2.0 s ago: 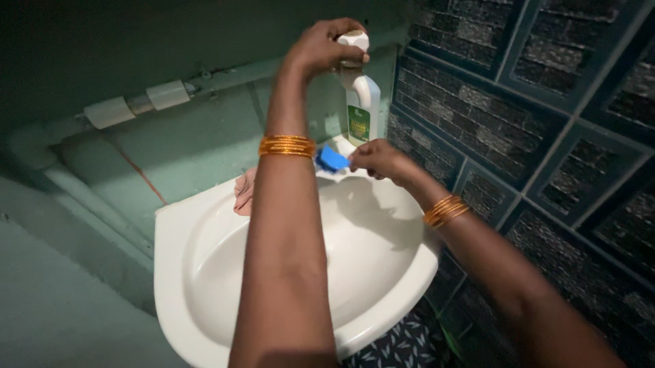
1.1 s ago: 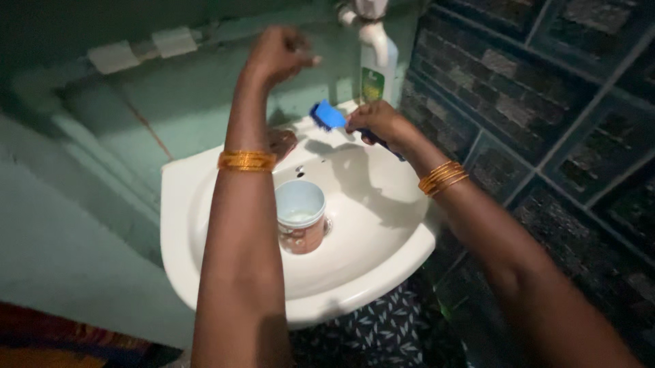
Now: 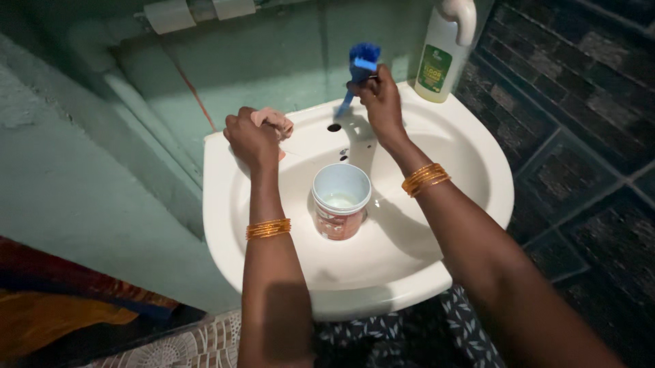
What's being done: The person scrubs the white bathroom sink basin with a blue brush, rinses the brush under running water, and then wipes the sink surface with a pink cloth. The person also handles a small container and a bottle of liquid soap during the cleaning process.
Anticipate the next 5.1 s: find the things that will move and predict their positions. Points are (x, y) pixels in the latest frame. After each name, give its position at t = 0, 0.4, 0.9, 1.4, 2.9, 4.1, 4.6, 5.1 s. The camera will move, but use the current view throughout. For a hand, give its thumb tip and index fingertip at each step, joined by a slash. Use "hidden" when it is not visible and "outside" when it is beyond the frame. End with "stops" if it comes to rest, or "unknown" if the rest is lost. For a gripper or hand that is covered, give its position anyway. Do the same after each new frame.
blue scrub brush: (362, 65) (337, 98) (328, 114) (334, 123) stops
pink cloth: (272, 124) (275, 124) (284, 127) (286, 128) hidden (360, 169) (350, 162) (358, 161)
small plastic tub: (341, 201) (341, 201) (341, 201) (341, 201) (360, 202) stops
left hand: (264, 129)/(261, 119) (267, 128)/(262, 116) (274, 133)/(269, 121) (271, 125)/(273, 118) (339, 182)/(337, 184) (345, 125)/(367, 150) (347, 139)/(359, 155) (360, 133)/(365, 156)
right hand: (360, 90)/(362, 74) (346, 107)/(345, 103) (339, 118)/(343, 112) (353, 111)/(346, 97) (345, 194)/(347, 193) (356, 139)/(357, 148) (349, 173)/(349, 149) (364, 162)/(360, 143)

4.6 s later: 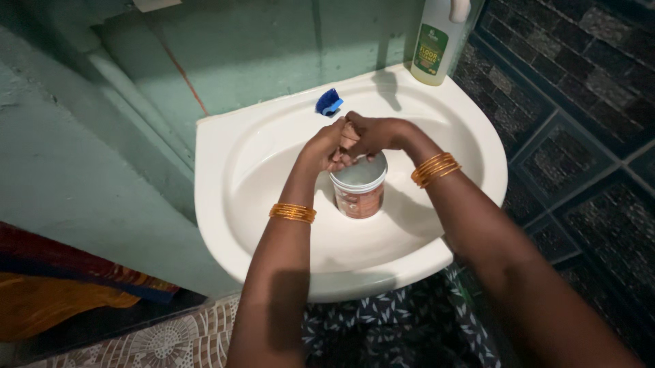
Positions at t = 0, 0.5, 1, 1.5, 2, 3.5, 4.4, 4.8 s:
pink cloth: (347, 143) (354, 142) (345, 165) (350, 154) hidden hidden (352, 135) (315, 120)
left hand: (343, 121)/(356, 137) (357, 114)/(362, 138) (360, 163)/(356, 161) (350, 172)/(345, 159) (351, 154)/(351, 147) (348, 150)/(347, 142) (344, 139)/(346, 121) (308, 131)/(304, 118)
right hand: (346, 156)/(345, 131) (360, 144)/(357, 125) (368, 180)/(327, 129) (349, 161)/(352, 140) (354, 162)/(361, 154) (357, 149)/(360, 140) (343, 154)/(347, 132) (324, 129)/(328, 114)

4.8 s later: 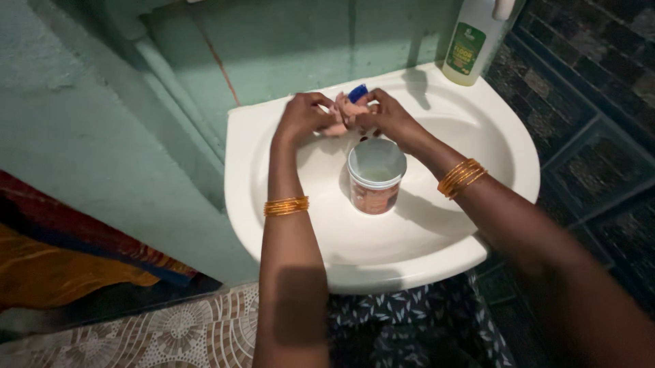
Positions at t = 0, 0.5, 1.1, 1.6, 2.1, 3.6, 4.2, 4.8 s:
pink cloth: (345, 112) (276, 100) (267, 106) (276, 113) (274, 137) (286, 115) (285, 97) (263, 110)
left hand: (338, 123)/(334, 110) (259, 86)/(263, 86) (249, 84)/(248, 94) (251, 83)/(253, 94) (241, 110)/(244, 109) (256, 97)/(257, 96) (283, 116)/(282, 111) (265, 133)/(263, 133)
right hand: (354, 121)/(358, 107) (293, 76)/(298, 84) (288, 84)/(291, 85) (292, 70)/(301, 85) (279, 121)/(278, 114) (300, 86)/(295, 86) (283, 132)/(277, 101) (260, 129)/(252, 115)

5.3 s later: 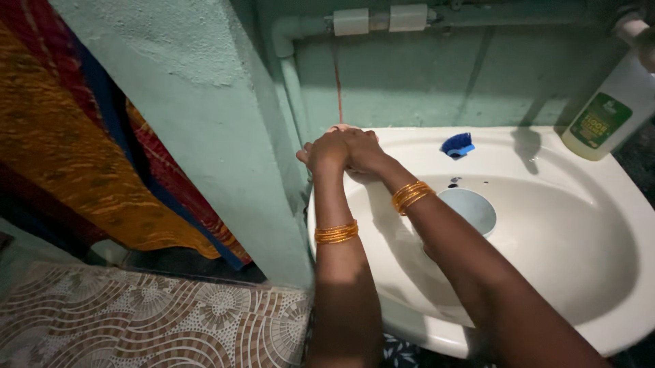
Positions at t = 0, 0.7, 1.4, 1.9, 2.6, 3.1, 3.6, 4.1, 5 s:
pink cloth: (344, 133) (350, 135) (367, 158) (352, 162) (346, 141) (347, 154) (344, 159) (341, 165) (356, 179)
left hand: (343, 147)/(339, 136) (344, 142)/(348, 140) (358, 146)/(355, 147) (339, 141)/(330, 143) (329, 128)/(331, 132) (328, 136)/(324, 141) (327, 138)/(323, 143) (320, 144)/(318, 145) (346, 143)/(341, 147)
right hand: (338, 162)/(327, 138) (346, 168)/(343, 138) (366, 147)/(358, 136) (354, 164)/(337, 154) (344, 144)/(334, 134) (351, 161)/(335, 152) (348, 169)/(332, 162) (348, 180)/(328, 170) (360, 182)/(348, 168)

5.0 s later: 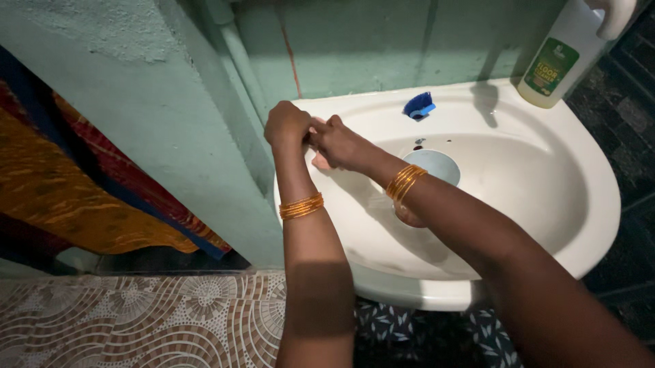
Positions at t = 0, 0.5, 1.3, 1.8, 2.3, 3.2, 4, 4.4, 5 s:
pink cloth: (318, 151) (336, 128) (341, 116) (342, 109) (360, 115) (370, 116) (345, 136) (343, 138) (338, 146)
left hand: (302, 115)/(298, 119) (331, 95)/(332, 107) (325, 105)/(325, 105) (331, 104)/(329, 104) (345, 105)/(344, 104) (356, 106)/(362, 103) (322, 114)/(334, 104) (324, 114)/(332, 103) (325, 118)/(329, 110)
right hand: (323, 154)/(309, 141) (347, 141)/(336, 124) (337, 122)/(329, 101) (342, 122)/(338, 97) (359, 122)/(361, 100) (373, 128)/(365, 105) (349, 143)/(336, 131) (353, 149)/(333, 132) (341, 150)/(330, 141)

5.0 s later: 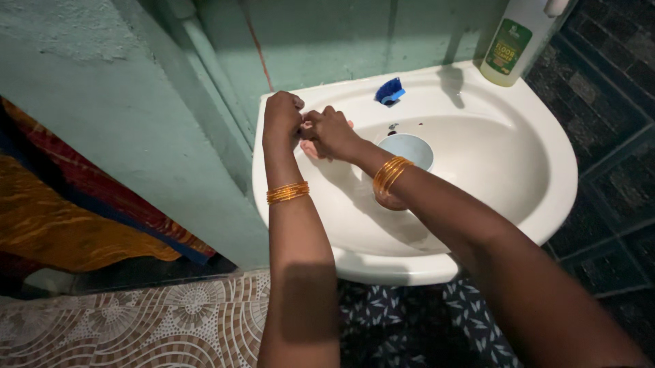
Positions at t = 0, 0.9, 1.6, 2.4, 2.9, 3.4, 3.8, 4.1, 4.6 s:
pink cloth: (310, 142) (318, 130) (327, 129) (321, 136) (321, 143) (322, 136) (338, 129) (343, 126) (351, 129)
left hand: (295, 115)/(298, 107) (292, 112)/(297, 104) (295, 110)/(298, 107) (293, 110)/(298, 103) (295, 112)/(300, 104) (294, 107)/(298, 102) (323, 107)/(325, 102) (318, 111)/(328, 97) (321, 108)/(329, 99)
right hand: (314, 146)/(302, 138) (323, 139)/(314, 128) (332, 137)/(324, 125) (340, 157)/(331, 126) (320, 145)/(320, 140) (338, 155)/(321, 133) (339, 130)/(331, 114) (352, 141)/(349, 111) (363, 136)/(365, 114)

